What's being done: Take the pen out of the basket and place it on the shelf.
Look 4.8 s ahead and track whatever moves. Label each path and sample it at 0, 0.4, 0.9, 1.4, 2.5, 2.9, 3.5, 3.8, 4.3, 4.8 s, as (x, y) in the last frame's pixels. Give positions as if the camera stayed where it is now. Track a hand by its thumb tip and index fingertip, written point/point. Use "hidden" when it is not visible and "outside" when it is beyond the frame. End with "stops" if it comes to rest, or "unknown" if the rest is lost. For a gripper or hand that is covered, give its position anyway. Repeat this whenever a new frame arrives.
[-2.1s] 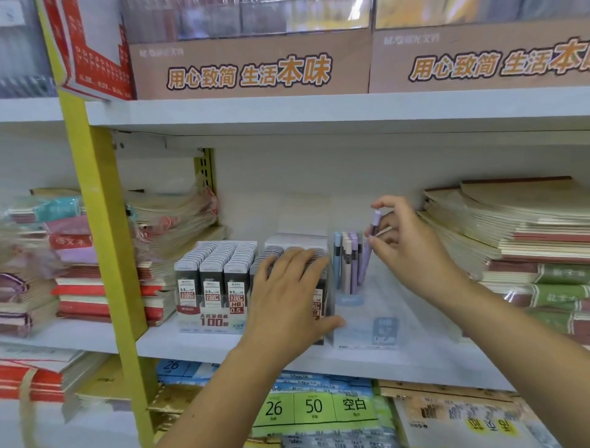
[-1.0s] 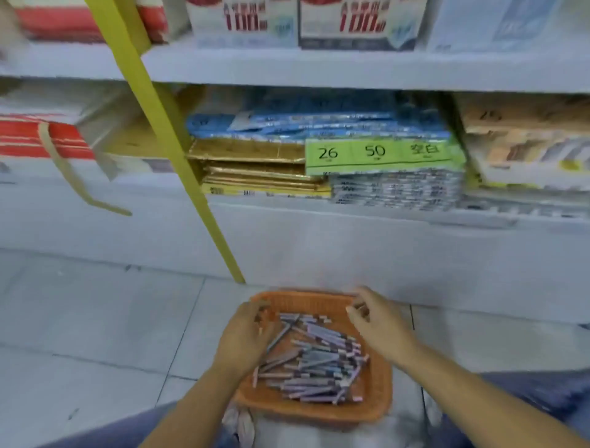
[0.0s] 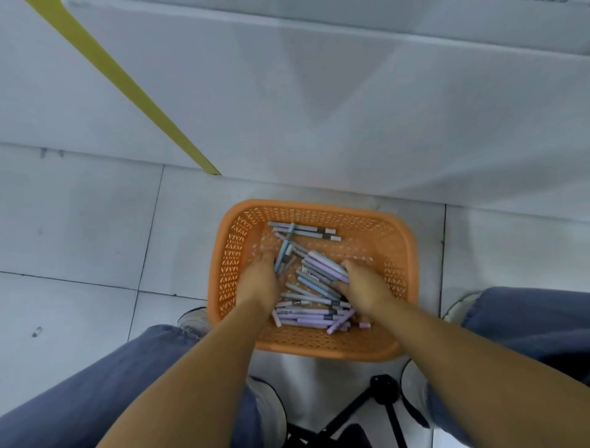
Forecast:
bunch of pastel pens: (280, 262) (276, 246) (314, 221) hidden hidden hidden hidden hidden hidden hidden
bunch of blue and purple pens: (329, 268) (347, 258) (392, 215) hidden hidden hidden hidden hidden hidden hidden
left hand: (282, 269)/(275, 249) (274, 255)/(271, 241) (375, 222)/(378, 242) unknown
right hand: (332, 279)/(340, 274) (348, 268)/(350, 269) (374, 230)/(365, 220) unknown

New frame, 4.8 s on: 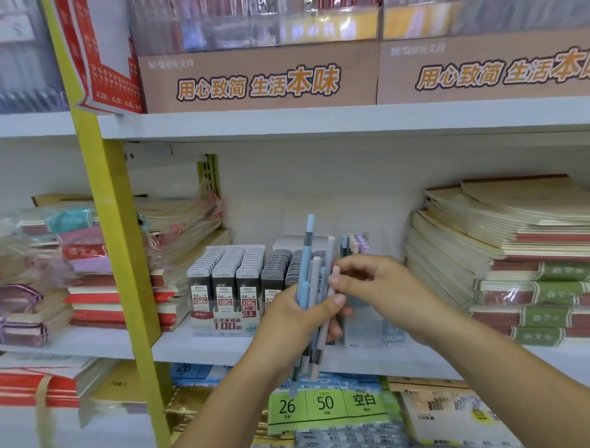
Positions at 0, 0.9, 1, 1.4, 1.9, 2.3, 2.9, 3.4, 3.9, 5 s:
bunch of pastel pens: (310, 300) (291, 290) (294, 291) (295, 291) (304, 295) (297, 308) (309, 281) (309, 281) (311, 284) (307, 305)
pale pink pen: (324, 323) (377, 233) (370, 252) (355, 267) hidden hidden hidden hidden hidden hidden
gray pen: hidden (304, 274) (308, 276) (309, 277) (321, 284) (367, 277) (401, 229) (376, 245) (376, 254) hidden
light blue pen: hidden hidden hidden hidden hidden hidden (319, 284) (320, 287) (321, 286) (358, 281)
light blue pen: (305, 263) (287, 256) (291, 258) (292, 259) (303, 262) (297, 273) (309, 241) (312, 243) (313, 244) (311, 264)
left hand: (341, 294)/(342, 291) (315, 283)/(313, 282) (319, 287)/(317, 285) (319, 289)/(317, 285) (332, 294)/(332, 291) (329, 305)/(327, 302) (336, 267)/(334, 259) (336, 273)/(335, 266) (336, 273)/(336, 269) (340, 298)/(340, 293)
right hand: (327, 277)/(321, 280) (373, 225)/(377, 213) (365, 245)/(370, 227) (355, 260)/(357, 238) (348, 254)/(340, 238) (379, 265)/(384, 254) (393, 223)/(391, 185) (377, 232)/(366, 210) (374, 235)/(369, 220) (386, 242)/(381, 237)

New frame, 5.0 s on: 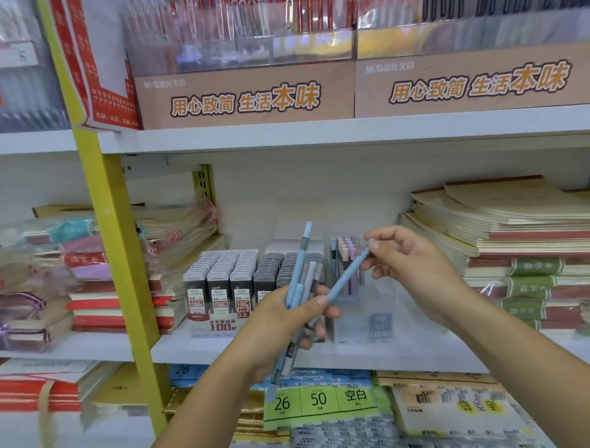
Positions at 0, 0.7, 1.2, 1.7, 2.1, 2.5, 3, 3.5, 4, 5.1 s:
bunch of pastel pens: (295, 305) (271, 285) (269, 283) (269, 283) (275, 288) (293, 305) (265, 318) (266, 316) (295, 326) (293, 303)
light blue pen: (343, 281) (366, 236) (336, 255) (331, 262) (334, 264) hidden hidden hidden hidden hidden
light blue pen: (299, 266) (273, 246) (270, 248) (271, 250) (279, 255) (308, 262) (337, 263) (332, 269) hidden hidden
gray pen: hidden hidden hidden hidden hidden hidden hidden hidden (318, 300) (361, 262)
left hand: (326, 297)/(327, 292) (295, 268)/(298, 268) (290, 270)/(295, 269) (291, 272)/(296, 272) (298, 280)/(302, 279) (318, 296)/(321, 296) (286, 287)/(291, 296) (287, 288)/(292, 297) (319, 294)/(328, 305) (310, 289)/(327, 279)
right hand: (368, 244)/(363, 239) (361, 236)/(358, 218) (334, 238)/(331, 225) (330, 244)/(328, 233) (334, 245)/(336, 244) (319, 234)/(317, 219) (339, 250)/(331, 239) (327, 257)/(331, 244) (312, 276)/(314, 291) (359, 244)/(361, 236)

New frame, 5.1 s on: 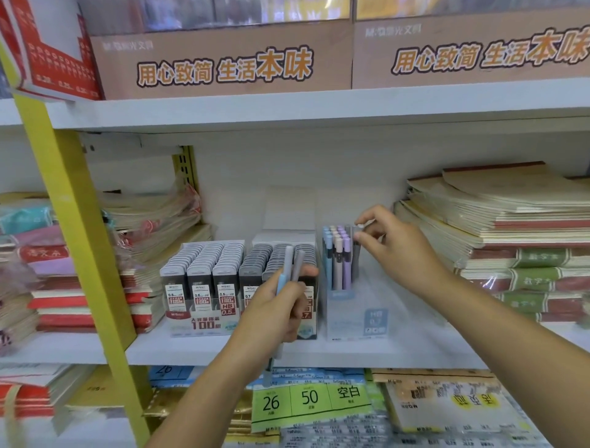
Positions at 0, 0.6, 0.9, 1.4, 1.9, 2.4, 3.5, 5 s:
bunch of pastel pens: (282, 300) (284, 301) (292, 304) (267, 313) (286, 301) (291, 298) hidden hidden
gray pen: hidden hidden hidden (336, 286) (385, 219) (354, 255) hidden hidden
gray pen: hidden hidden hidden (273, 283) (292, 275) (299, 275) (352, 260) (359, 257)
light blue pen: hidden hidden hidden (263, 334) (278, 325) (286, 325) (284, 333) (304, 310)
left hand: (301, 284)/(319, 274) (301, 279)/(317, 278) (316, 277)/(332, 271) (305, 290)/(311, 288) (305, 269)/(302, 274) (304, 273)/(310, 281) (318, 286)/(333, 286) (310, 272)/(321, 268)
right hand: (354, 234)/(357, 226) (349, 232)/(353, 231) (342, 235)/(334, 228) (369, 278)/(361, 278) (383, 212)/(395, 157) (352, 243)/(346, 224) (367, 239)/(366, 227) (359, 238)/(358, 230)

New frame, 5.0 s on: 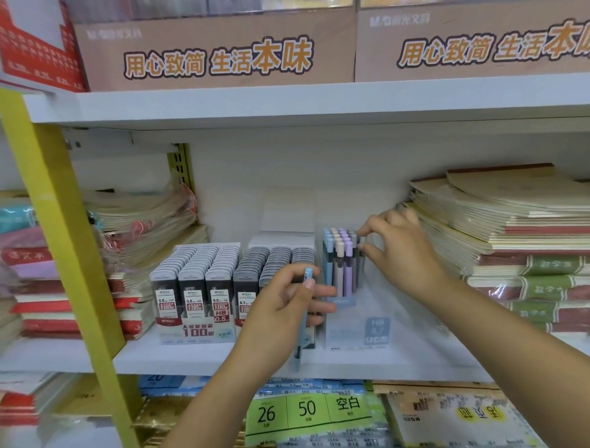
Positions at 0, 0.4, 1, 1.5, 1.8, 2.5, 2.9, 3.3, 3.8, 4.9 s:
light blue pen: (301, 319) (319, 305) (383, 234) (336, 270) (330, 264) hidden hidden hidden hidden hidden
left hand: (308, 278)/(320, 273) (298, 267)/(308, 261) (333, 293)/(301, 249) (332, 323)/(301, 264) (331, 324)/(300, 264) outside outside outside outside outside
right hand: (360, 241)/(359, 232) (364, 293)/(348, 275) (405, 224)/(411, 196) (332, 267)/(335, 252) (330, 262)/(332, 241) outside outside outside outside outside

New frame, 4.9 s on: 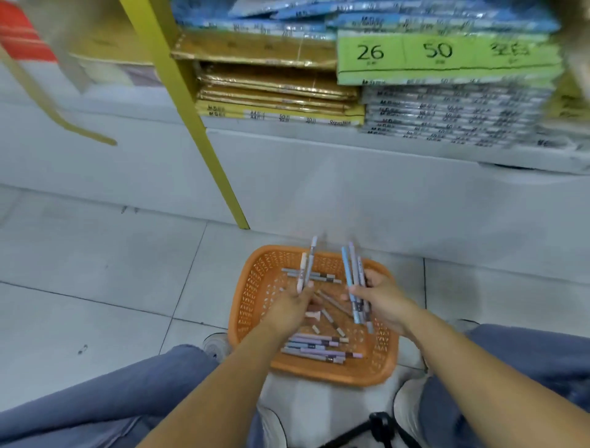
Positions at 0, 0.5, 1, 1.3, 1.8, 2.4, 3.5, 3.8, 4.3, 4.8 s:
bunch of pastel pens: (305, 271) (389, 149) (410, 3) outside outside hidden hidden hidden outside outside
bunch of blue and purple pens: (357, 285) (434, 141) hidden hidden hidden hidden hidden hidden hidden hidden
left hand: (311, 282)/(319, 298) (413, 153)/(420, 150) (454, 9)/(461, 10) outside outside unknown
right hand: (349, 289)/(347, 279) (411, 135)/(412, 115) outside outside unknown

